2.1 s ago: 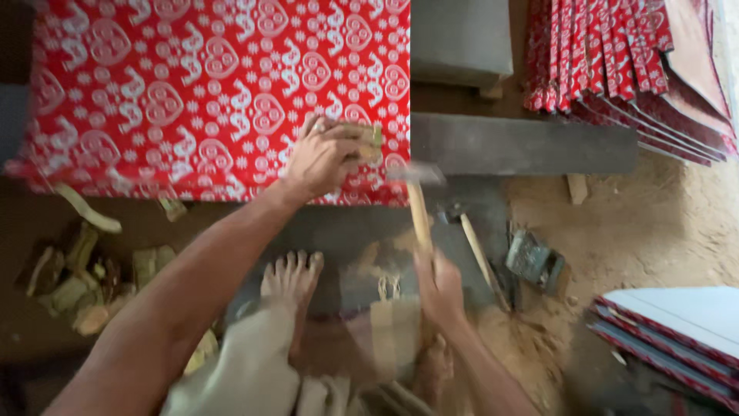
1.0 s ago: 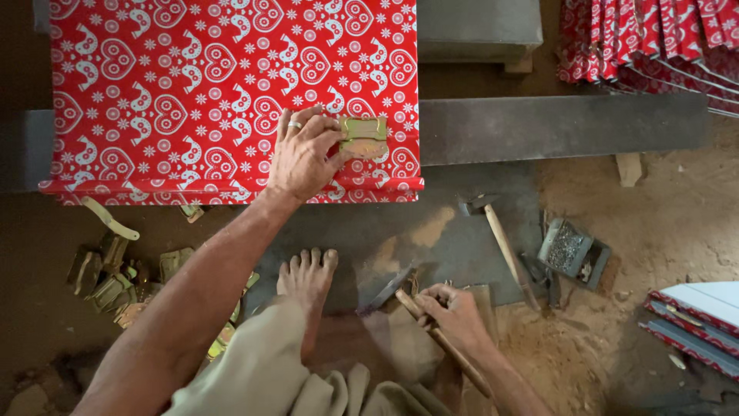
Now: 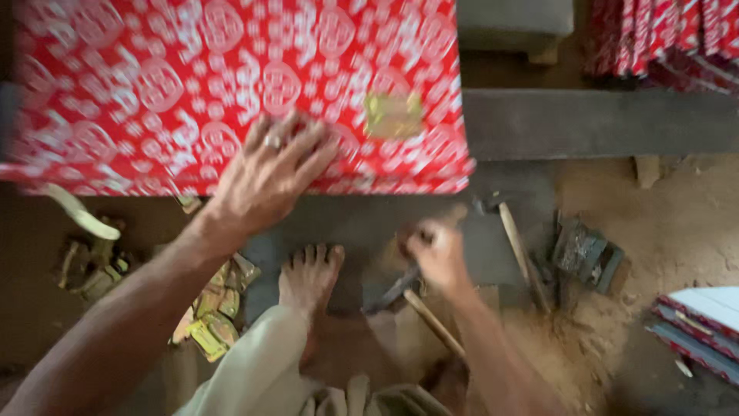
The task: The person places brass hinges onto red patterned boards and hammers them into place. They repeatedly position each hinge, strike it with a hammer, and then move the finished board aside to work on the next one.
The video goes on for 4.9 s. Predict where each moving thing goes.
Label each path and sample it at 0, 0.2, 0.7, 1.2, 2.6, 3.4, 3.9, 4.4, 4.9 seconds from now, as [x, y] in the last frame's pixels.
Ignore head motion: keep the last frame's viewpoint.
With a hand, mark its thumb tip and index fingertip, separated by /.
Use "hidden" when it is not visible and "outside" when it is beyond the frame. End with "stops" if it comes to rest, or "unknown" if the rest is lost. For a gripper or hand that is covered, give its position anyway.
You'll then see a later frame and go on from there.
red patterned board: [240, 81] [259, 78] [280, 90] [238, 117] [203, 105] [203, 105] [203, 105] [203, 105] [244, 97]
wooden-handled hammer: [432, 321] [432, 321] [432, 321] [439, 323] [409, 180] [386, 185] [398, 187] [421, 325] [421, 325]
brass latch hinge: [394, 116] [430, 69] [444, 47] [389, 128] [389, 128] [389, 128] [389, 128] [396, 127] [388, 135]
left hand: [305, 170]/[333, 141] [305, 144]/[340, 107] [304, 140]/[329, 105] [313, 192]/[335, 163] [373, 197]/[368, 125] [365, 196]/[356, 124] [366, 196]/[360, 121] [383, 127]/[385, 110] [370, 195]/[398, 155]
right hand: [405, 233]/[400, 236] [395, 174]/[398, 177] [407, 168]/[413, 171] [449, 347]/[465, 343] [428, 207]/[445, 210] [414, 207]/[426, 211] [420, 215]/[434, 222] [447, 309]/[448, 308] [403, 285]/[399, 288]

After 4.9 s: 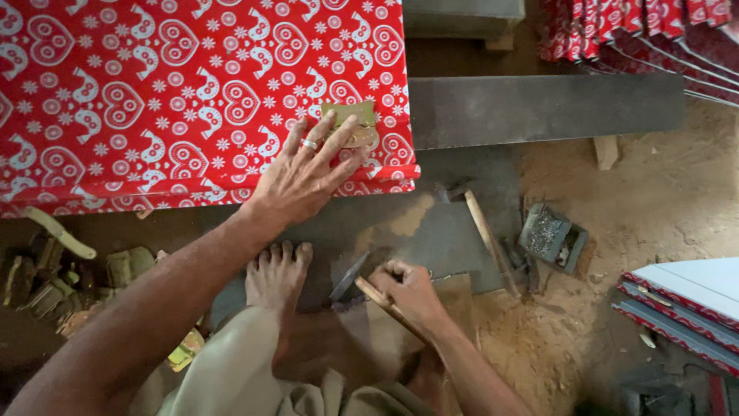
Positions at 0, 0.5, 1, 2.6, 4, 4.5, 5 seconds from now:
red patterned board: [196, 92] [178, 70] [130, 61] hidden [156, 118] stops
wooden-handled hammer: [393, 310] [393, 310] [393, 310] [393, 310] [395, 158] [405, 153] [419, 158]
brass latch hinge: [351, 127] [367, 37] [347, 21] hidden [331, 145] stops
left hand: [338, 188]/[362, 147] [322, 125]/[378, 62] [310, 127]/[372, 41] unknown
right hand: [376, 275]/[373, 278] [369, 202]/[371, 201] [373, 160]/[370, 159] [370, 137]/[382, 113] [416, 194]/[430, 196] [419, 197]/[435, 201] [437, 190]/[422, 228]

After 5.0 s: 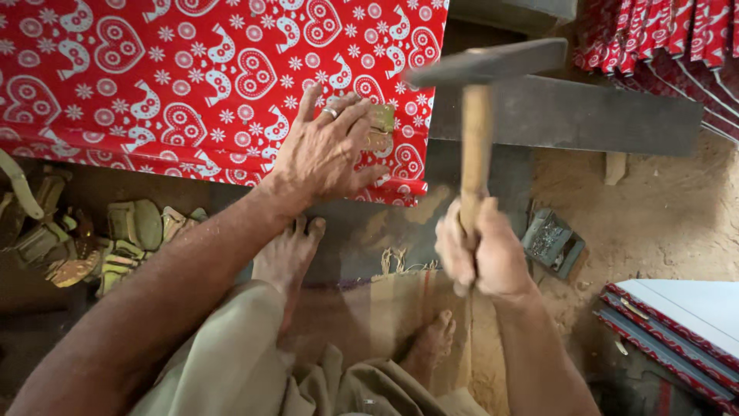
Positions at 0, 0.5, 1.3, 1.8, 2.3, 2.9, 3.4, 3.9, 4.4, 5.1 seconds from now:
red patterned board: [206, 81] [206, 81] [206, 81] [256, 78] [291, 46] [230, 93] [232, 75] stops
wooden-handled hammer: [475, 156] [429, 167] [412, 304] [421, 315] [421, 315] [416, 297] [454, 182] [424, 153] [430, 151] [483, 123]
brass latch hinge: [374, 128] [374, 128] [374, 128] [436, 83] [417, 107] [401, 130] stops
left hand: [383, 173]/[367, 112] [382, 173]/[371, 112] [347, 202]/[359, 134] [373, 151]/[427, 112] [436, 132]/[517, 19] [368, 184]/[383, 163] [371, 185]/[389, 162] [372, 188]/[391, 164] [373, 186]/[391, 163] [377, 184]/[392, 160]
right hand: [477, 189]/[454, 225] [441, 184]/[452, 193] [430, 322]/[436, 329] [414, 227]/[413, 232] [383, 125]/[393, 115] [434, 323]/[443, 314] [458, 225]/[465, 227] [440, 191]/[450, 188] [441, 189]/[443, 203] [485, 178]/[477, 183]

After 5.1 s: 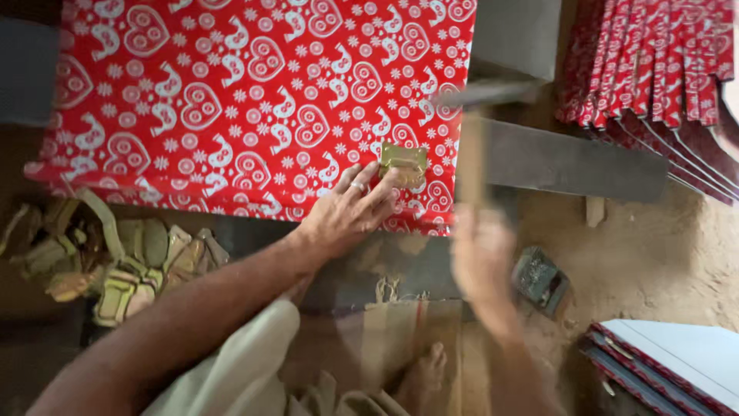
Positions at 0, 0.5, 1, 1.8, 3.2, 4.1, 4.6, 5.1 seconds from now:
red patterned board: [260, 110] [260, 110] [260, 110] [268, 107] [422, 96] [403, 109] stops
wooden-handled hammer: [471, 168] [470, 181] [463, 214] [402, 346] [393, 350] stops
brass latch hinge: [403, 165] [403, 165] [403, 165] [399, 166] [533, 88] [499, 121] stops
brass latch hinge: hidden hidden hidden hidden hidden hidden [201, 112] [302, 126]
left hand: [375, 215]/[390, 195] [374, 213]/[392, 192] [377, 222]/[393, 193] [388, 143]/[370, 136] [363, 140]/[374, 99] [299, 271]/[305, 255] [300, 272]/[305, 257] [294, 156]/[290, 123]
right hand: [473, 214]/[466, 219] [460, 222]/[456, 226] [439, 254]/[439, 266] [373, 301]/[379, 311] [352, 135]/[363, 103] [388, 307]/[392, 297] [374, 309]/[380, 301] [373, 313]/[376, 306]

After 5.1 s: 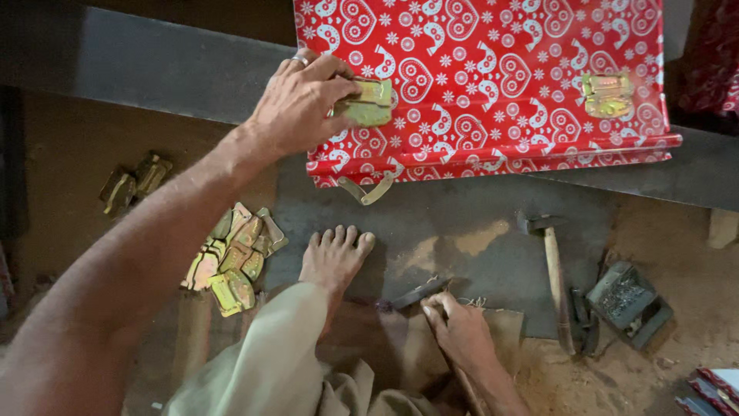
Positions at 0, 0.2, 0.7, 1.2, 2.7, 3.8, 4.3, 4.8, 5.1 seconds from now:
red patterned board: [483, 76] [483, 76] [483, 76] [483, 76] [506, 91] [438, 93] stops
wooden-handled hammer: [453, 358] [453, 358] [453, 358] [453, 358] [453, 358] [460, 201] [448, 161] [424, 158] [460, 156]
brass latch hinge: [366, 103] [377, 111] [376, 110] [375, 110] hidden [388, 108] stops
right hand: [425, 308]/[430, 301] [418, 305]/[423, 297] [415, 304]/[420, 296] [435, 292]/[423, 290] [406, 132]/[414, 129] [461, 243]/[474, 247] [448, 195]/[460, 198] [443, 189]/[461, 188] [485, 192]/[460, 217]

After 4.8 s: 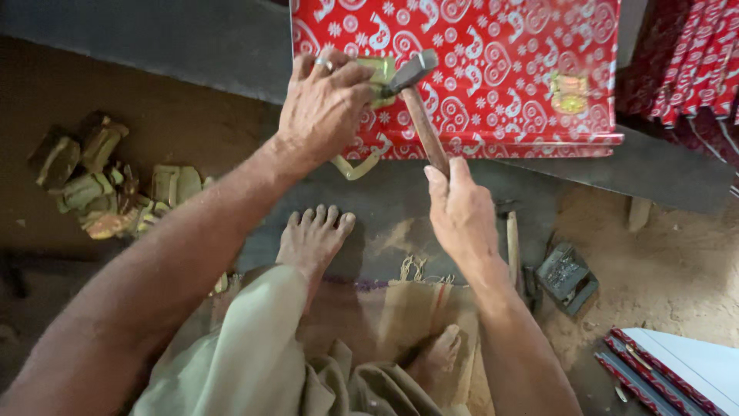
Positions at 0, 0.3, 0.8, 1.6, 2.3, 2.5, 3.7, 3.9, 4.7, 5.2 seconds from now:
red patterned board: [455, 67] [455, 67] [455, 67] [455, 67] [455, 67] [455, 67] [544, 42] [538, 48] [481, 46] [481, 46]
wooden-handled hammer: [426, 136] [471, 136] [481, 109] [458, 133] [421, 318] [421, 318] [421, 318] [421, 318] [421, 285] [420, 129]
brass latch hinge: [568, 94] [568, 94] [568, 94] [568, 94] [568, 94] [568, 94] [611, 68] [606, 68] [589, 76] [589, 76]
brass latch hinge: [375, 81] [376, 79] [375, 77] [374, 74] [366, 76] [366, 76] outside [463, 6] [390, 75] [390, 75]
left hand: [362, 106]/[367, 96] [360, 100]/[367, 93] [360, 103]/[368, 93] [363, 100]/[372, 91] [354, 108]/[351, 71] [350, 107]/[347, 75] [398, 77]/[417, 15] [389, 85]/[408, 23] [354, 109]/[361, 63] [346, 93]/[364, 71]
right hand: [435, 169]/[449, 169] [481, 173]/[454, 198] [480, 145]/[475, 159] [452, 174]/[456, 186] [444, 286]/[437, 276] [408, 277]/[404, 274] [386, 91]/[386, 72] [380, 87]/[380, 76] [433, 292]/[434, 302] [428, 166]/[439, 169]

